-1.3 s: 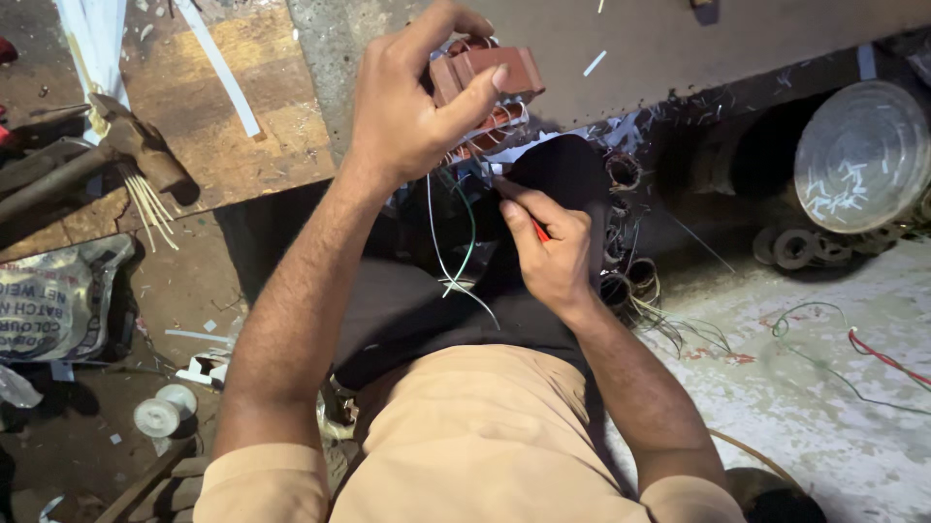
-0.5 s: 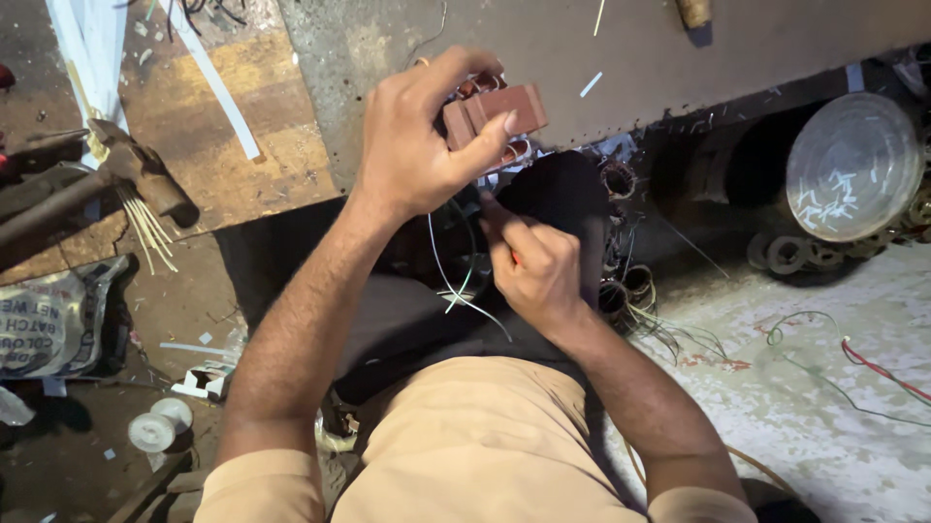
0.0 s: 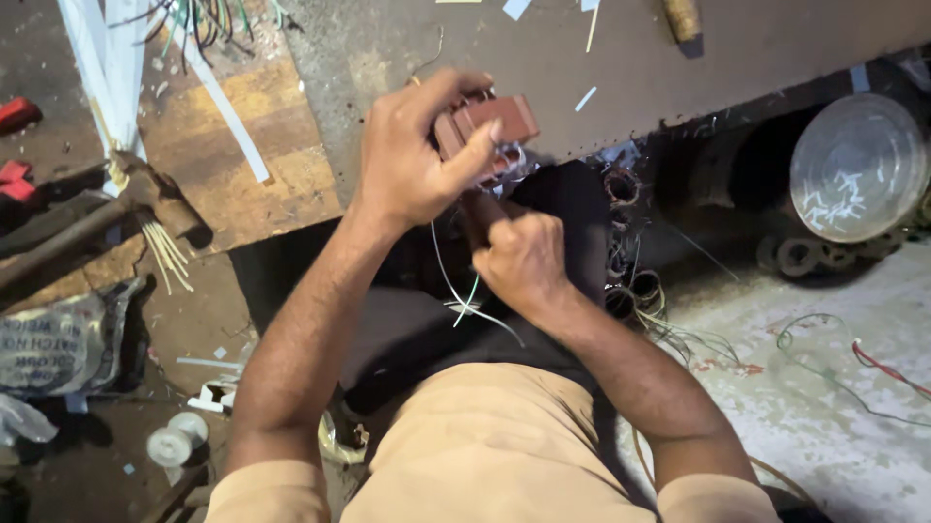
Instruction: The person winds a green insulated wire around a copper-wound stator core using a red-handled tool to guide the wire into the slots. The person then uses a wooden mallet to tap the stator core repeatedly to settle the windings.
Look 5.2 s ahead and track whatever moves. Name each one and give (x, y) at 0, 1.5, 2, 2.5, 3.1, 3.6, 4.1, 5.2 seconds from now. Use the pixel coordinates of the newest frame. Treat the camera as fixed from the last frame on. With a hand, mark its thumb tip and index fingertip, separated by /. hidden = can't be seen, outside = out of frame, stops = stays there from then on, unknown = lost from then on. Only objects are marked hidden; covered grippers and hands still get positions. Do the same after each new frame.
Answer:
copper-wound stator core with lead wires: (484, 134) (502, 126) (502, 129) (500, 123) (511, 126) (512, 120) (507, 111) (520, 117)
red-handled blade tool: (483, 232) (492, 224) (491, 230) (535, 250) (515, 235) (494, 221) (506, 229) (508, 229)
left hand: (495, 132)/(482, 83) (517, 115)/(500, 77) (519, 116)/(502, 75) (528, 115)/(504, 74) (537, 124)/(512, 83) (541, 110)/(514, 74) (542, 107)/(512, 76) (553, 113)/(519, 85)
right hand: (483, 239)/(481, 219) (498, 234)/(487, 186) (492, 235)/(496, 228) (515, 228)/(508, 203) (515, 230)/(506, 211) (505, 230)/(509, 225) (505, 230)/(506, 227) (516, 232)/(512, 208)

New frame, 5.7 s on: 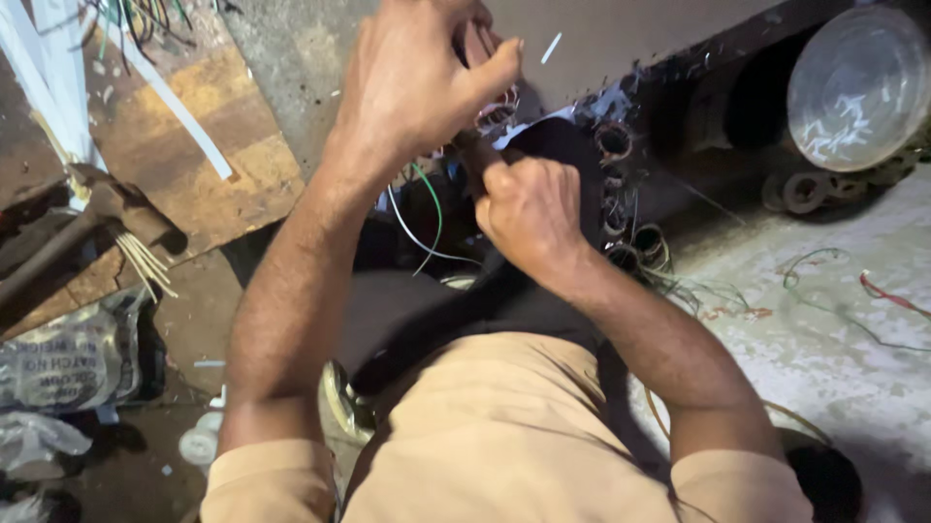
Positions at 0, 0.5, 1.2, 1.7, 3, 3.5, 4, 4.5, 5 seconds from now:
red-handled blade tool: (503, 201) (519, 209) (523, 207) (502, 194) (474, 180) (476, 181) (478, 182) (490, 199) (507, 212)
left hand: (510, 54)/(478, 39) (539, 84)/(457, 55) (543, 82)/(464, 56) (537, 80)/(472, 40) (517, 68)/(467, 64) (525, 69)/(466, 54) (528, 72)/(470, 26) (534, 76)/(481, 36) (532, 73)/(480, 59)
right hand: (489, 190)/(496, 185) (496, 191)/(489, 169) (496, 187)/(493, 163) (495, 186)/(497, 185) (477, 176)/(473, 157) (466, 174)/(464, 144) (480, 177)/(467, 138) (483, 187)/(488, 191) (486, 194)/(483, 171)

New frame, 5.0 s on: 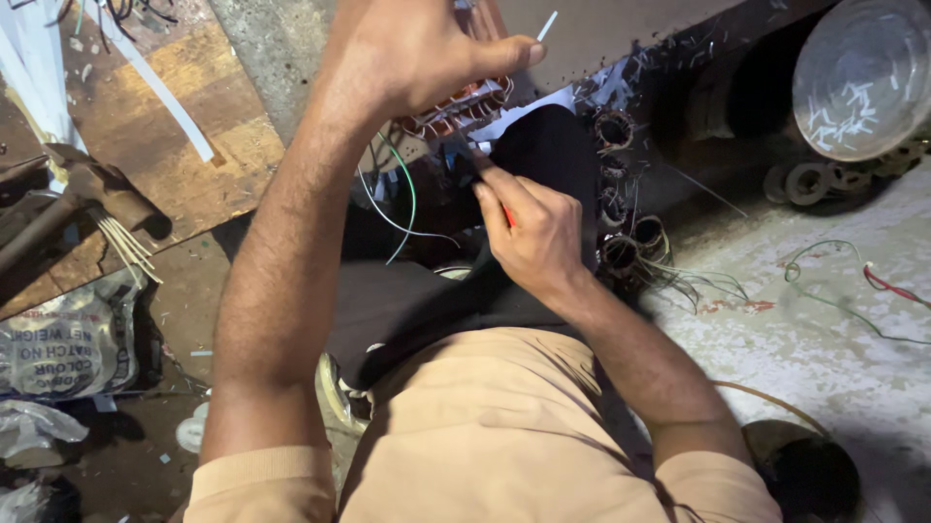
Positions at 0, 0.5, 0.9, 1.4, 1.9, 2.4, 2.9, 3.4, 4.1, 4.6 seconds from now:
copper-wound stator core with lead wires: (465, 62) (469, 65) (467, 67) (462, 73) (463, 69) (445, 75) (435, 85) (384, 49) (388, 52) (390, 62)
red-handled blade tool: (503, 208) (510, 206) (488, 179) (472, 186) (496, 204) (551, 225) (512, 67) (481, 193) (483, 172) (476, 146)
left hand: (530, 62)/(476, 47) (529, 63)/(470, 13) (524, 78)/(465, 21) (525, 69)/(460, 15) (524, 71)/(457, 10) (481, 101)/(436, 60) (473, 127)/(424, 6) (382, 38)/(361, 13) (394, 55)/(373, 6) (393, 62)/(380, 19)
right hand: (482, 188)/(479, 165) (482, 184)/(479, 162) (472, 171)/(487, 181) (467, 179)/(477, 182) (470, 183)/(471, 169) (529, 216)/(521, 172) (516, 37)/(510, 16) (477, 201)/(471, 171) (451, 158)/(436, 150) (463, 138)/(458, 152)

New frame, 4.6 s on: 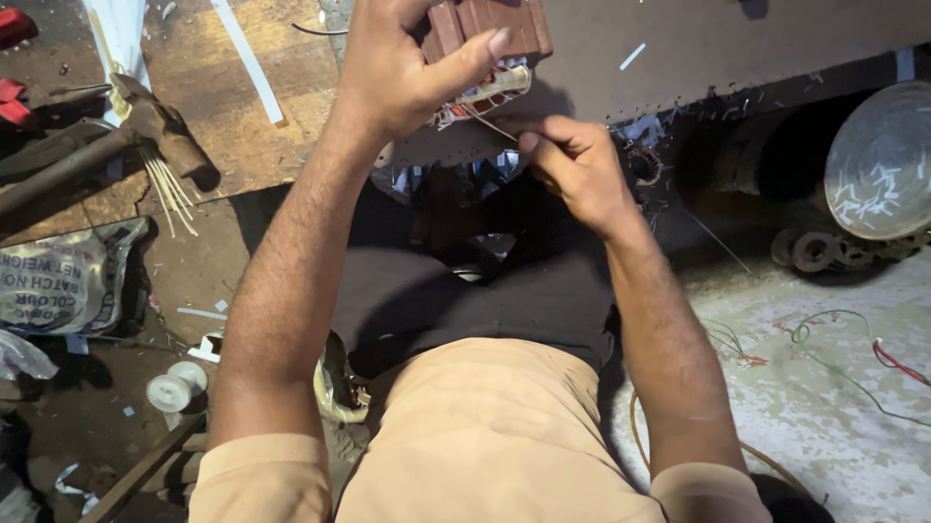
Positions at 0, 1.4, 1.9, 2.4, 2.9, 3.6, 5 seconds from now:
copper-wound stator core with lead wires: (484, 48) (485, 46) (492, 50) (494, 48) (494, 39) (501, 45) (516, 70)
red-handled blade tool: (535, 147) (543, 166) (527, 185) (506, 178) (499, 174) (543, 185) (524, 251)
left hand: (491, 49)/(483, 3) (489, 43)/(475, 17) (509, 41)/(481, 20) (509, 29)/(486, 22) (502, 14)/(477, 21) (513, 38)/(490, 4) (540, 77)/outside
right hand: (525, 137)/(515, 149) (527, 159)/(512, 150) (511, 169)/(507, 170) (503, 172)/(504, 174) (499, 179)/(503, 183) (519, 162)/(508, 123) (504, 241)/(499, 224)

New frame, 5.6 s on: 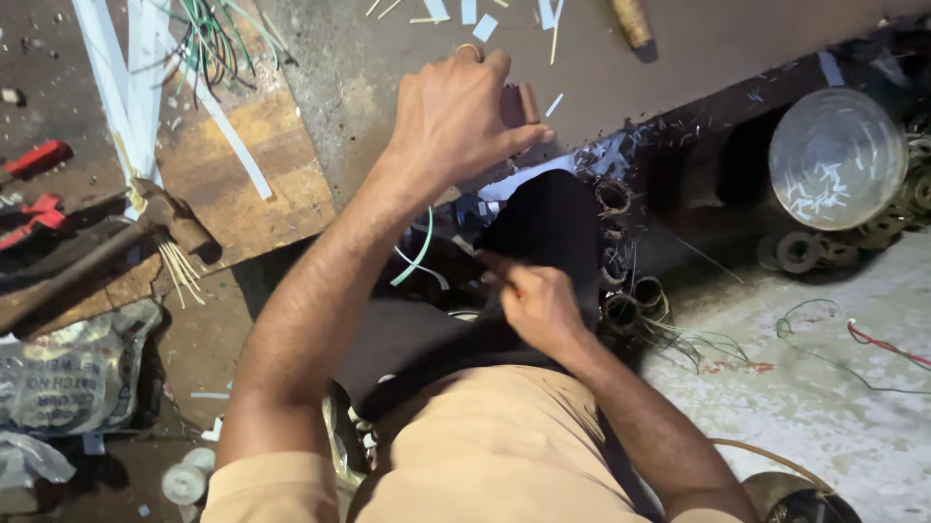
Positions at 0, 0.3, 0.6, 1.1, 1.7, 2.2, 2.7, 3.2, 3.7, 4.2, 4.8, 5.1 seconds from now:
copper-wound stator core with lead wires: (503, 116) (481, 129) (479, 128) (473, 128) (476, 132) (473, 133) (468, 121) (471, 119) stops
red-handled blade tool: (498, 272) (545, 256) (522, 237) (521, 253) (513, 246) (488, 229) (491, 228) (494, 228) (497, 227) (489, 217) hidden hidden
left hand: (543, 142)/(485, 84) (532, 136)/(457, 108) (519, 136)/(464, 70) (483, 75)/(461, 81) (515, 153)/(456, 96) (507, 133)/(464, 84) (491, 112)/(468, 78) (491, 105)/(463, 79) (499, 112)/(463, 81) (504, 123)/(465, 96) (515, 116)/(476, 85) (511, 121)/(473, 84)
right hand: (502, 276)/(490, 260) (526, 239)/(527, 214) (506, 220)/(497, 202) (501, 232)/(497, 206) (492, 226)/(483, 199) (496, 233)/(493, 226) (476, 218)/(482, 217) (475, 219)/(484, 221) (495, 227)/(495, 221) (496, 227)/(499, 224) (487, 221)/(491, 225) (488, 224)/(492, 228)

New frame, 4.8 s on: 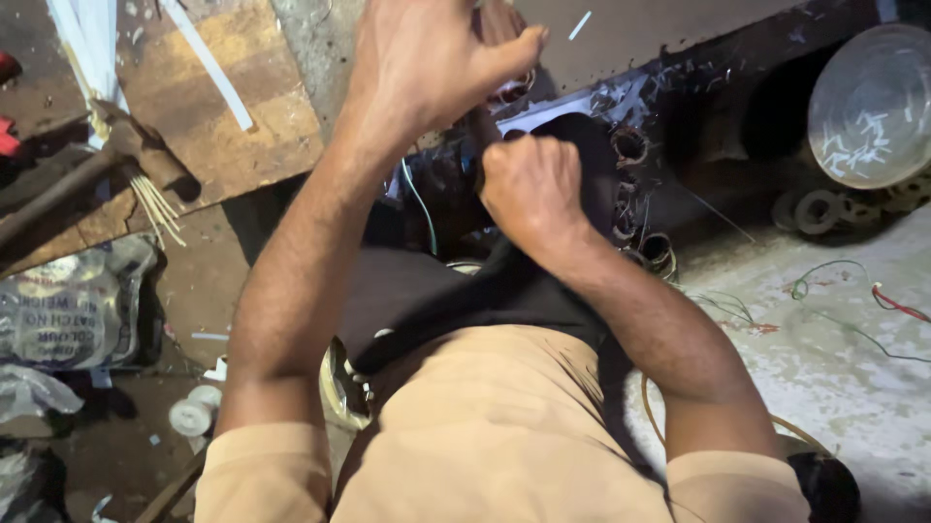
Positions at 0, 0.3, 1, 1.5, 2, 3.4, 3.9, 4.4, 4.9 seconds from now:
copper-wound stator core with lead wires: (495, 48) (490, 47) (484, 59) (476, 55) (472, 62) stops
red-handled blade tool: hidden hidden (518, 180) (516, 185) (515, 203) (490, 155) (459, 145) (454, 147) (477, 177)
left hand: (535, 42)/(490, 4) (529, 47)/(486, 2) (527, 53)/(476, 19) (521, 43)/outside (508, 49)/outside (505, 27)/(458, 2) (501, 27)/(445, 19) (514, 41)/(456, 19) (504, 31)/(452, 19)
right hand: (498, 169)/(502, 174) (499, 172)/(503, 177) (518, 170)/(506, 143) (506, 174)/(506, 160) (487, 178)/(494, 180) (438, 178)/(454, 161) (424, 205)/(451, 202) (422, 197)/(466, 205) (441, 248)/(497, 260)

